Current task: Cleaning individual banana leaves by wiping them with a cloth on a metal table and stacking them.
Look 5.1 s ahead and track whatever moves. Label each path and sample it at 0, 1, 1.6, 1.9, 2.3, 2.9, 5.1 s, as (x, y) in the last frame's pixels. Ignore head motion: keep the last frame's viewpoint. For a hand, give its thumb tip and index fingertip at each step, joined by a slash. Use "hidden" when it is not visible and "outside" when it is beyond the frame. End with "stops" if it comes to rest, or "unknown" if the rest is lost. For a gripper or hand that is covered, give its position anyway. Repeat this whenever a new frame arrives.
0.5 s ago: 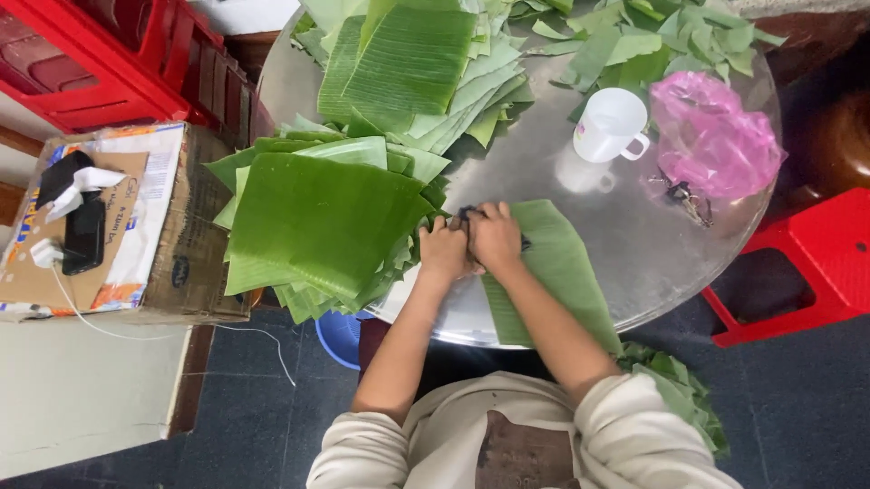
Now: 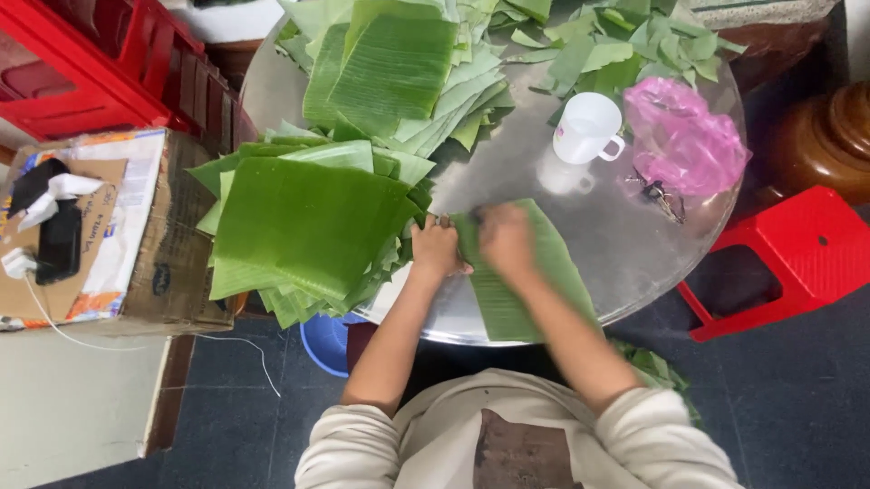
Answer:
green banana leaf piece: (533, 276) (517, 269) (535, 265) (528, 244) (526, 229) (521, 230) (525, 222)
small dark wiping cloth: (478, 217) (551, 244) (482, 274) (519, 238) (553, 222) (574, 255) hidden
left hand: (467, 268)/(451, 226) (470, 272)/(452, 226) (465, 265)/(450, 225) (477, 252)/(450, 213) (479, 242)/(453, 202) (475, 247)/(453, 203) (130, 273)/(17, 244)
right hand: (492, 225)/(490, 214) (552, 254)/(549, 242) (488, 285)/(482, 269) (523, 247)/(520, 232) (552, 236)/(551, 221) (572, 267)/(573, 251) unknown

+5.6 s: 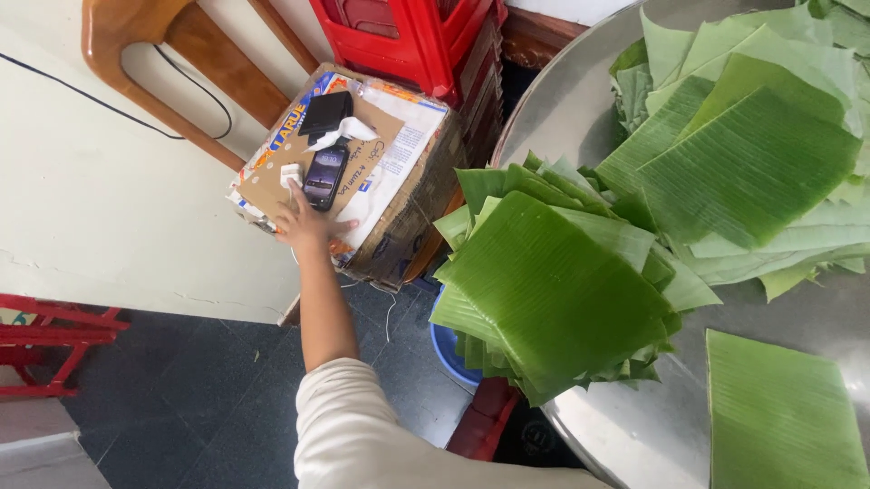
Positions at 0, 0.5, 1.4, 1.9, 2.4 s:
small dark wiping cloth: hidden outside (825, 476) (750, 391) (807, 329)
left hand: (356, 226)/(288, 182) (333, 222)/(302, 177) outside outside outside

